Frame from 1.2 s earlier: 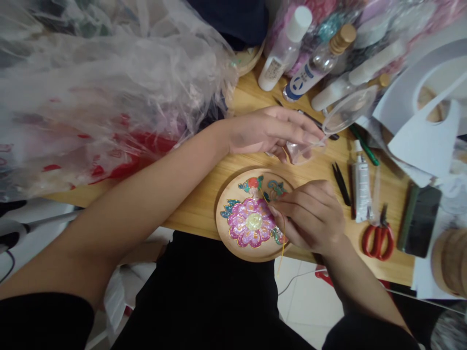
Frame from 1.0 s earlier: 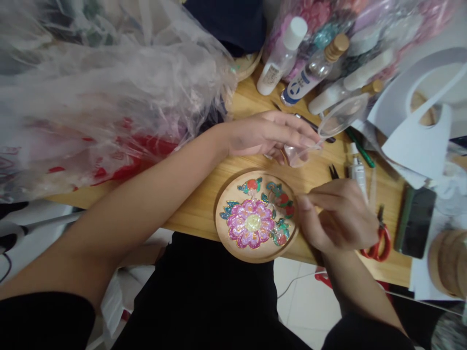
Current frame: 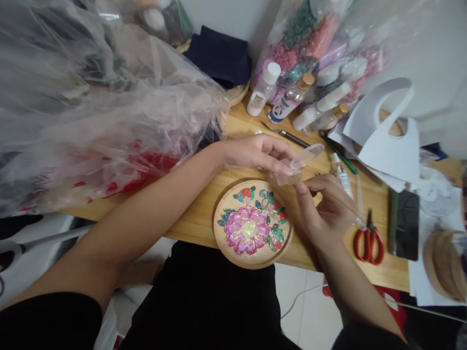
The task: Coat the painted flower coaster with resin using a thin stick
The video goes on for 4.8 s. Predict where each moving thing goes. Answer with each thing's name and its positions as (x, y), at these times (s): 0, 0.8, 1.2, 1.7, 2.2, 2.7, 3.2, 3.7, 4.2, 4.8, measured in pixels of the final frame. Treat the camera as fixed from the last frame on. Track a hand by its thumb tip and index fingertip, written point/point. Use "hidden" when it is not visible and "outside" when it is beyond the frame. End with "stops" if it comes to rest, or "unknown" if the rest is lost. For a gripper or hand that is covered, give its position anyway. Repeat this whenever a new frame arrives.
small clear plastic cup with hinged lid: (292, 170) (287, 159) (288, 161) (286, 161) (288, 162) (289, 171) (289, 173) (292, 172) (290, 165) (287, 162)
thin gold stick: (311, 179) (282, 231) (275, 228) (275, 229) (314, 189) (303, 179) (299, 180) (333, 196) (290, 262) (275, 255)
left hand: (293, 180)/(303, 169) (296, 158)/(301, 159) (295, 156)/(305, 158) (296, 159)/(301, 161) (300, 161)/(301, 160) (295, 177)/(299, 167) (296, 182)/(300, 171) (294, 176)/(301, 167) (295, 168)/(300, 163) (296, 162)/(300, 160)
right hand: (297, 185)/(299, 194) (264, 209)/(263, 208) (259, 210)/(257, 208) (260, 209)/(257, 206) (299, 191)/(303, 198) (291, 183)/(293, 191) (290, 185)/(290, 192) (322, 197)/(317, 208) (275, 241)/(276, 243) (266, 238)/(265, 236)

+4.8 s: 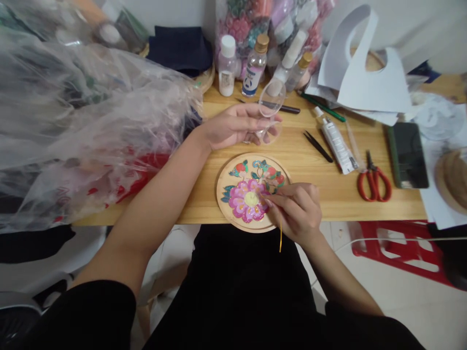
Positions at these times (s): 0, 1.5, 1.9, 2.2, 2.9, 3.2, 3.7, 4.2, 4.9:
thin gold stick: (279, 213) (282, 244) (288, 237) (291, 232) (248, 226) (248, 225) (248, 225) (275, 189) (298, 113)
left hand: (273, 121)/(279, 120) (272, 121)/(277, 120) (272, 122)/(277, 120) (271, 121)/(277, 120) (270, 123)/(280, 120) (271, 121)/(282, 120) (271, 120)/(280, 120) (270, 123)/(277, 119) (265, 109)/(270, 107)
right hand: (268, 201)/(267, 199) (269, 225)/(266, 224) (271, 219)/(270, 219) (274, 217)/(272, 216) (240, 210)/(235, 207) (239, 209)/(234, 207) (239, 210)/(234, 206) (264, 195)/(261, 194) (286, 118)/(286, 130)

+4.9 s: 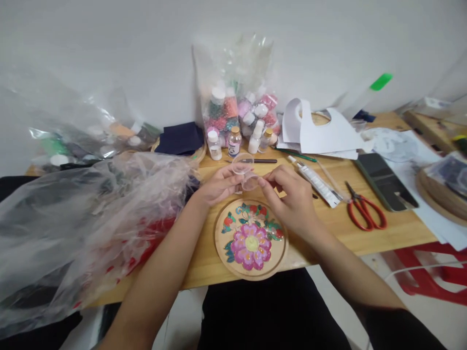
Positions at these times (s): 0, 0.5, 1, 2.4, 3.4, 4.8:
thin gold stick: (269, 176) (269, 178) (267, 177) (273, 176) (270, 180) (251, 212)
left hand: (244, 177)/(249, 170) (246, 177)/(252, 169) (246, 179)/(251, 169) (245, 179)/(251, 170) (247, 182)/(247, 175) (249, 168)/(251, 171)
right hand: (261, 180)/(264, 188) (261, 182)/(263, 192) (260, 183)/(260, 190) (261, 180)/(269, 195) (257, 183)/(270, 196) (241, 236)/(254, 243)

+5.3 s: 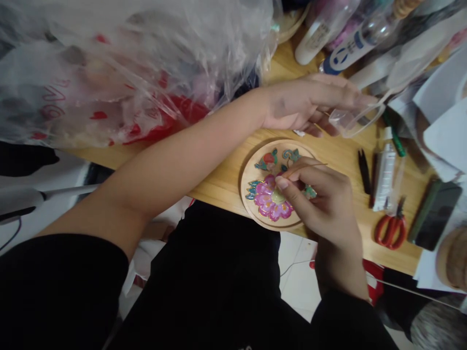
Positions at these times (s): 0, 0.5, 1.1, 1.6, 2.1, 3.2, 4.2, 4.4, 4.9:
small clear plastic cup with hinged lid: (362, 117) (361, 117) (361, 117) (354, 112) (362, 124) (358, 117) (358, 121) stops
thin gold stick: (303, 165) (303, 166) (304, 165) (442, 148) (410, 136) outside (296, 188) (297, 189) (365, 172)
left hand: (380, 98)/(354, 107) (390, 90)/(359, 106) (385, 98)/(359, 112) (369, 107)/(357, 109) (389, 116)/(361, 113) (382, 108)/(361, 111) (376, 102)/(359, 113) (371, 101)/(357, 113) (371, 100)/(361, 112)
right hand: (277, 181)/(290, 195) (279, 180)/(291, 195) (280, 180)/(292, 196) (410, 149)/(386, 173) (378, 136)/(366, 158) (404, 146)/(380, 170) (275, 187)/(273, 190) (275, 186)/(274, 193) (317, 181)/(313, 194)

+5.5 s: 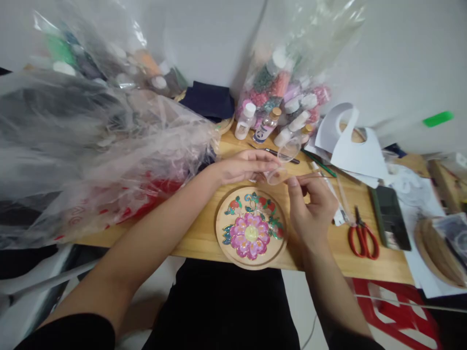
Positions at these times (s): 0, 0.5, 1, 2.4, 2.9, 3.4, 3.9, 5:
thin gold stick: (304, 178) (299, 176) (326, 180) (253, 227) (258, 223) (321, 177) (294, 178) (292, 209)
left hand: (280, 168)/(278, 166) (279, 170)/(278, 166) (281, 165)/(278, 165) (280, 158)/(276, 164) (282, 164)/(277, 165) (280, 164)/(279, 165) (281, 169)/(279, 166) (282, 163)/(279, 164)
right hand: (291, 179)/(288, 191) (285, 179)/(283, 191) (302, 188)/(299, 203) (238, 229)/(235, 233) (243, 226)/(244, 230) (299, 178)/(295, 189) (283, 180)/(281, 190) (272, 213)/(273, 223)

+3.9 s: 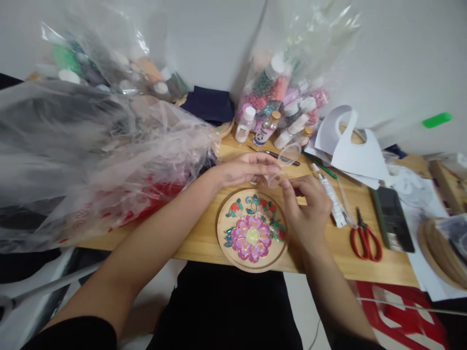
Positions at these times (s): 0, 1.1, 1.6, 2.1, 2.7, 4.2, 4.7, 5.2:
thin gold stick: (294, 180) (293, 211) (260, 233) (258, 231) (260, 228) (325, 177) (258, 232) (257, 231)
left hand: (281, 172)/(279, 168) (282, 166)/(279, 167) (279, 163)/(278, 167) (280, 162)/(278, 168) (279, 162)/(274, 169) (281, 170)/(279, 168) (277, 166)/(280, 166) (279, 165)/(277, 167)
right hand: (284, 182)/(282, 192) (273, 216)/(273, 225) (244, 232)/(242, 236) (243, 233)/(242, 238) (245, 232)/(245, 236) (300, 182)/(298, 195) (241, 234)/(239, 239) (241, 232)/(239, 238)

